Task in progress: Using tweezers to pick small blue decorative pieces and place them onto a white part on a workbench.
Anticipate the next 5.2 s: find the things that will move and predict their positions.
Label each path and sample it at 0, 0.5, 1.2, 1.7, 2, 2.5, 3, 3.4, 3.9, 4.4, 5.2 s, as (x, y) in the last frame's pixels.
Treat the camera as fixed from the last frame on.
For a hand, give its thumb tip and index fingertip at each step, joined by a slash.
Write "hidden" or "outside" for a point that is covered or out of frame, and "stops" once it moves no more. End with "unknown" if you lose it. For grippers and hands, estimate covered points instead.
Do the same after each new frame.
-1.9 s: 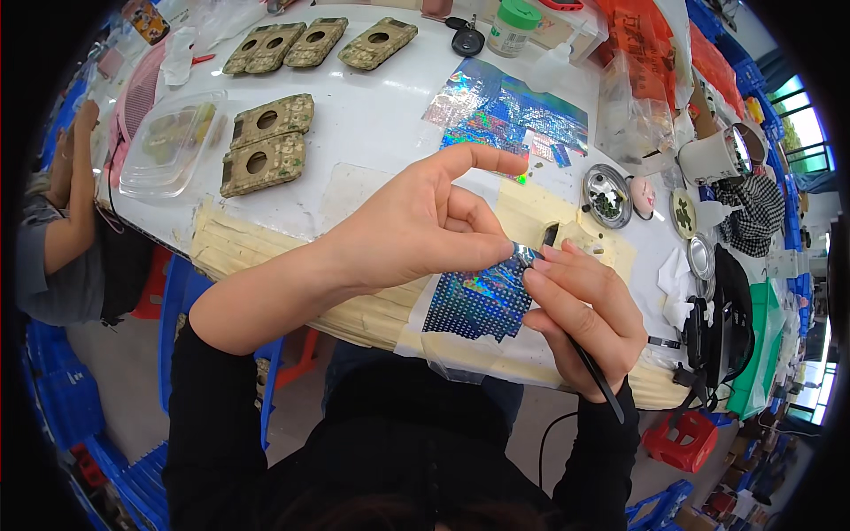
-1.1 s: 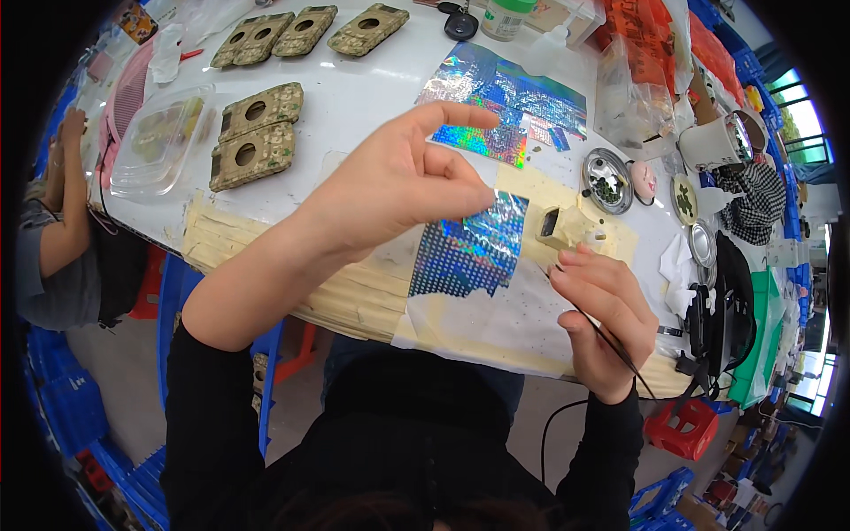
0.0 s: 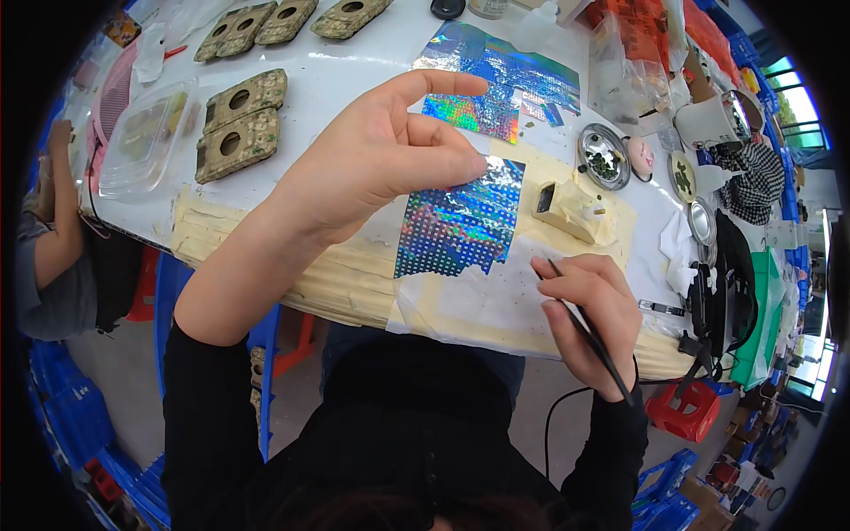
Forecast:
blue holographic perforated sticker sheet: (460, 223) (466, 266) (469, 268) (472, 267) (469, 269) (470, 265) (472, 267) (481, 276) (479, 269) stops
black tweezers: (587, 331) (589, 299) (583, 295) (585, 297) (585, 301) (583, 300) (578, 302) (588, 310) (582, 309) (561, 325) (560, 323)
left hand: (481, 167)/(483, 94) (496, 220)/(505, 138) (497, 221)/(503, 138) (496, 223)/(506, 136) (491, 222)/(502, 136) (495, 218)/(503, 134) (495, 223)/(504, 132) (497, 220)/(509, 139) stops
right hand: (545, 298)/(550, 288) (531, 266)/(544, 238) (527, 262)/(538, 232) (527, 261)/(538, 236) (524, 261)/(537, 238) (525, 262)/(539, 240) (522, 260)/(534, 242) (524, 267)/(546, 244) (518, 271)/(545, 235) (508, 281)/(522, 246) (508, 284)/(518, 248)

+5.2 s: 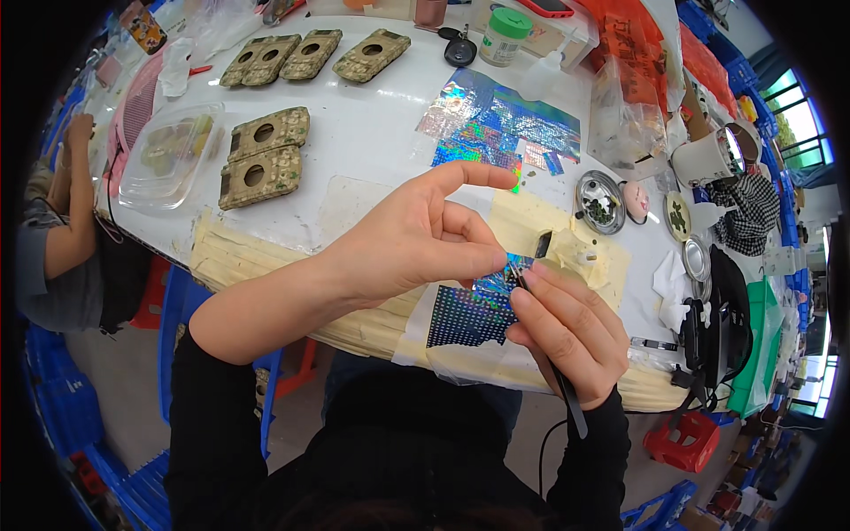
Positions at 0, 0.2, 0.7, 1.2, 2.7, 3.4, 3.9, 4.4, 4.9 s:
black tweezers: (551, 358) (552, 358) (551, 357) (552, 356) (580, 344) (581, 345) (575, 348) (576, 351) (554, 359)
right hand: (505, 323)/(515, 291) (505, 323)/(514, 291) (504, 327)/(513, 294) (504, 322)/(514, 291) (522, 321)/(533, 290) (524, 317)/(532, 292) (521, 314)/(529, 291) (517, 320)/(533, 291) (503, 327)/(521, 285)

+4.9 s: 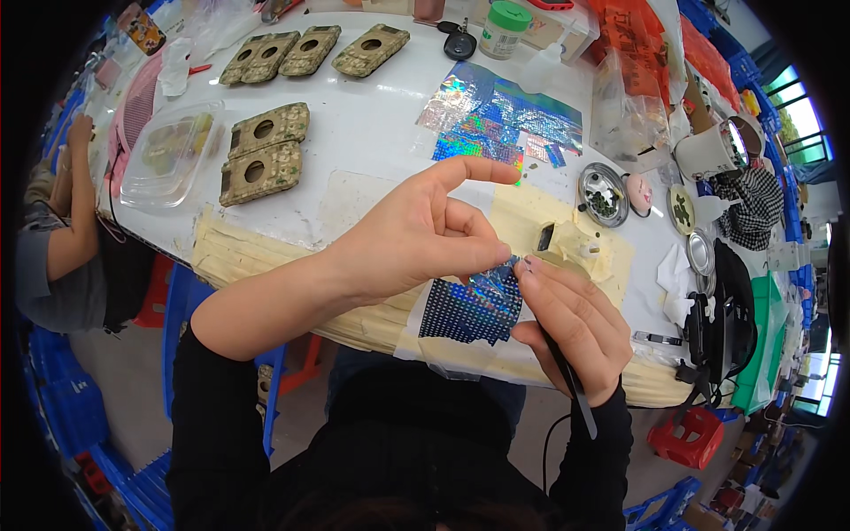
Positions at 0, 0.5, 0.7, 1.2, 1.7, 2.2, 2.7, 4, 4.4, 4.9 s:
blue holographic perforated sticker sheet: (473, 304) (470, 306) (470, 300) (471, 285) (468, 274) (467, 295) (471, 304) (476, 298) (478, 299) (488, 301)
black tweezers: (556, 353) (554, 355) (559, 354) (574, 359) (539, 360) (610, 362) (579, 339) (574, 339) stops
right hand: (505, 320)/(523, 278) (504, 326)/(510, 288) (505, 328)/(511, 289) (542, 333)/(545, 302) (526, 328)/(520, 310) (566, 336)/(574, 320) (535, 308)/(539, 290) (533, 298)/(535, 284) stops

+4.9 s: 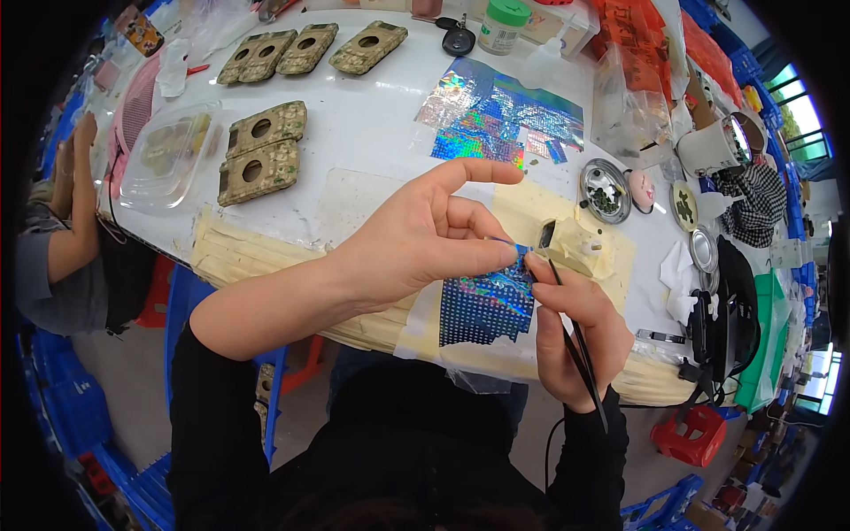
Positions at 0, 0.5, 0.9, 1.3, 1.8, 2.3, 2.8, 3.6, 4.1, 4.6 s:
blue holographic perforated sticker sheet: (487, 300) (490, 301) (487, 299) (480, 301) (481, 298) (481, 304) (473, 282) (462, 249) (463, 257) (465, 265)
black tweezers: (575, 344) (582, 344) (585, 334) (563, 359) (560, 356) (576, 355) (604, 334) (544, 356) (534, 353) (607, 343)
left hand: (506, 259)/(515, 179) (505, 259)/(518, 180) (503, 260)/(516, 182) (504, 258)/(516, 180) (506, 261)/(514, 178) (507, 264)/(517, 182) (496, 240)/(504, 161) (483, 197)/(483, 122) unknown
right hand: (530, 300)/(540, 284) (533, 307)/(545, 287) (542, 313)/(556, 284) (509, 327)/(528, 286) (507, 322)/(521, 285) (518, 328)/(534, 287) (571, 326)/(564, 286) (519, 327)/(521, 299) (519, 317)/(516, 306) (567, 334)/(571, 312)

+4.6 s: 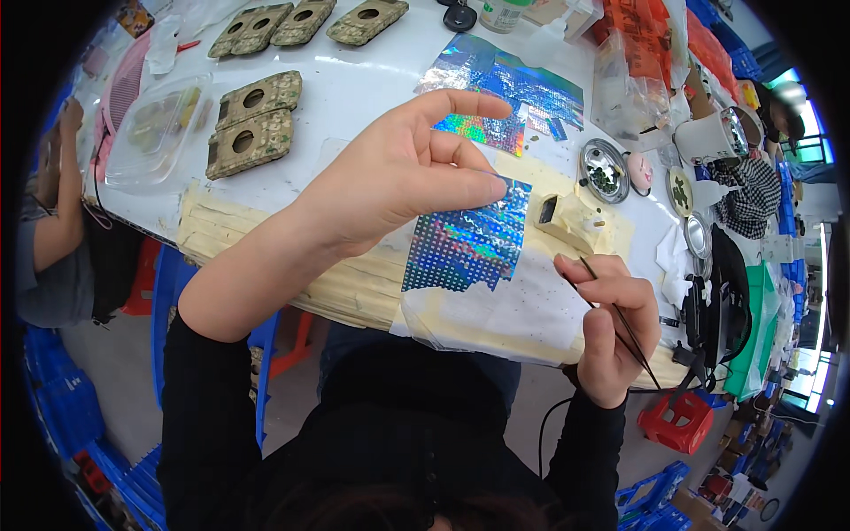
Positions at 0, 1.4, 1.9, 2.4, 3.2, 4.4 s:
blue holographic perforated sticker sheet: (467, 236) (535, 211) (538, 210) (538, 206) (527, 196) (524, 193)
black tweezers: (612, 319) (615, 300) (611, 303) (600, 305) (561, 319) (563, 320)
left hand: (497, 191)/(504, 113) (499, 211)/(505, 119) (510, 239)/(524, 137) (505, 243)/(522, 141) (497, 236)/(512, 141) (504, 233)/(503, 149)
right hand: (571, 309)/(575, 287) (590, 278)/(586, 255) (587, 284)/(585, 255) (564, 280)/(574, 254) (522, 283)/(531, 265) (520, 283)/(535, 266)

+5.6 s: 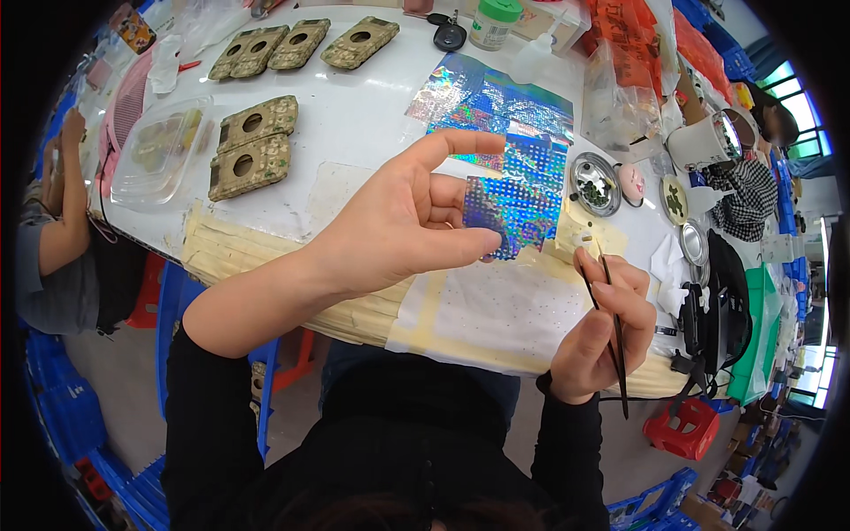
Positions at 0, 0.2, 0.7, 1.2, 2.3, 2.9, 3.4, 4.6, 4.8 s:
blue holographic perforated sticker sheet: (517, 202) (519, 204) (521, 209) (518, 217) (516, 218) (518, 218) (521, 218) (517, 217) (512, 209)
black tweezers: (610, 327) (614, 325) (607, 328) (544, 341) (545, 346) (542, 348) (545, 351) (557, 349) (556, 351)
right hand: (586, 315)/(591, 285) (594, 310)/(594, 281) (583, 306)/(586, 279) (505, 307)/(514, 292) (494, 322)/(516, 276) (490, 322)/(504, 281) (492, 324)/(506, 282) (508, 325)/(520, 281) (506, 332)/(519, 290)

